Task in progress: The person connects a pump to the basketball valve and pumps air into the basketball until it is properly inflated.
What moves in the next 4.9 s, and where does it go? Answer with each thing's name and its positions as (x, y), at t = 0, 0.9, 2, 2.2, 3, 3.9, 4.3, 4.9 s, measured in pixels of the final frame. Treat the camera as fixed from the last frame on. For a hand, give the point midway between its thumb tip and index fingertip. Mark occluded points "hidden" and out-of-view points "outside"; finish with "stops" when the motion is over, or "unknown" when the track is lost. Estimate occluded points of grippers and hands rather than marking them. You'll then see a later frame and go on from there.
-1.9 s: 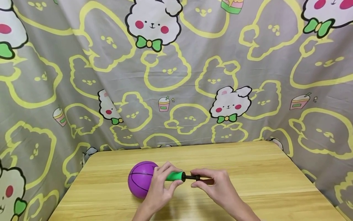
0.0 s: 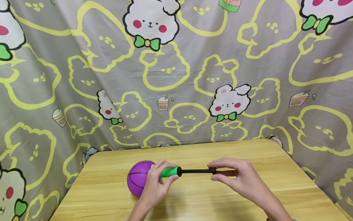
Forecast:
green and black hand pump: (177, 171) (183, 177) (178, 173) (179, 173) (180, 174) (184, 177) (181, 175) (178, 173)
left hand: (179, 173) (186, 180) (180, 174) (181, 174) (183, 176) (187, 179) (184, 177) (181, 175)
right hand: (211, 174) (190, 180) (208, 174) (212, 174) (198, 177) (190, 180) (198, 180) (212, 177)

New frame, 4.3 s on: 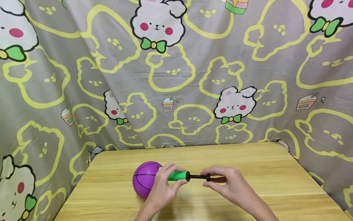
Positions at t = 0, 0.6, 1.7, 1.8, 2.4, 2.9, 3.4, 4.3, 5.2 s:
right hand: (202, 181) (216, 179) (197, 181) (196, 181) (193, 183) (206, 180) (217, 178) (206, 178) (195, 181)

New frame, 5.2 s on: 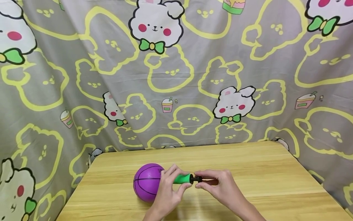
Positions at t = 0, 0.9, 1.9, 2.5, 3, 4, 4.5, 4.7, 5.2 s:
green and black hand pump: (189, 179) (182, 175) (185, 176) (187, 179) (189, 181) (184, 176) (184, 175) (184, 175) (187, 178)
left hand: (192, 182) (185, 176) (188, 179) (191, 181) (193, 184) (187, 178) (186, 177) (187, 177) (189, 180)
right hand: (195, 181) (215, 176) (209, 180) (198, 181) (195, 185) (218, 180) (221, 178) (217, 178) (208, 180)

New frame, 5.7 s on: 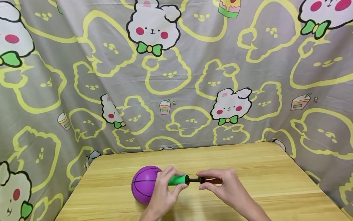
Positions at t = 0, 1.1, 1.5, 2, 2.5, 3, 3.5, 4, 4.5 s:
right hand: (198, 183) (201, 183) (212, 180) (216, 179) (208, 180) (200, 181) (193, 184) (194, 185) (202, 184)

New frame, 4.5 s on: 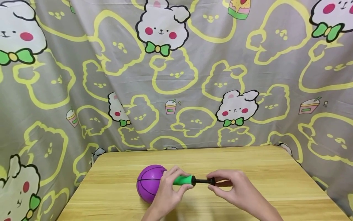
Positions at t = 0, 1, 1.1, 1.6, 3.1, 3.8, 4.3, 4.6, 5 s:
right hand: (207, 185) (221, 181) (219, 181) (209, 184) (204, 186) (220, 182) (218, 181) (213, 184) (207, 186)

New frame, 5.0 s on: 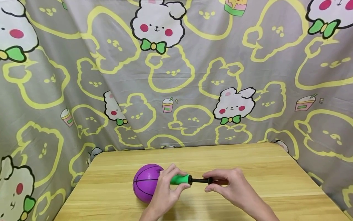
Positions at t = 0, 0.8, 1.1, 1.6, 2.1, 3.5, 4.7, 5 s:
right hand: (204, 185) (195, 185) (195, 185) (205, 185) (218, 181) (200, 184) (202, 185) (212, 183)

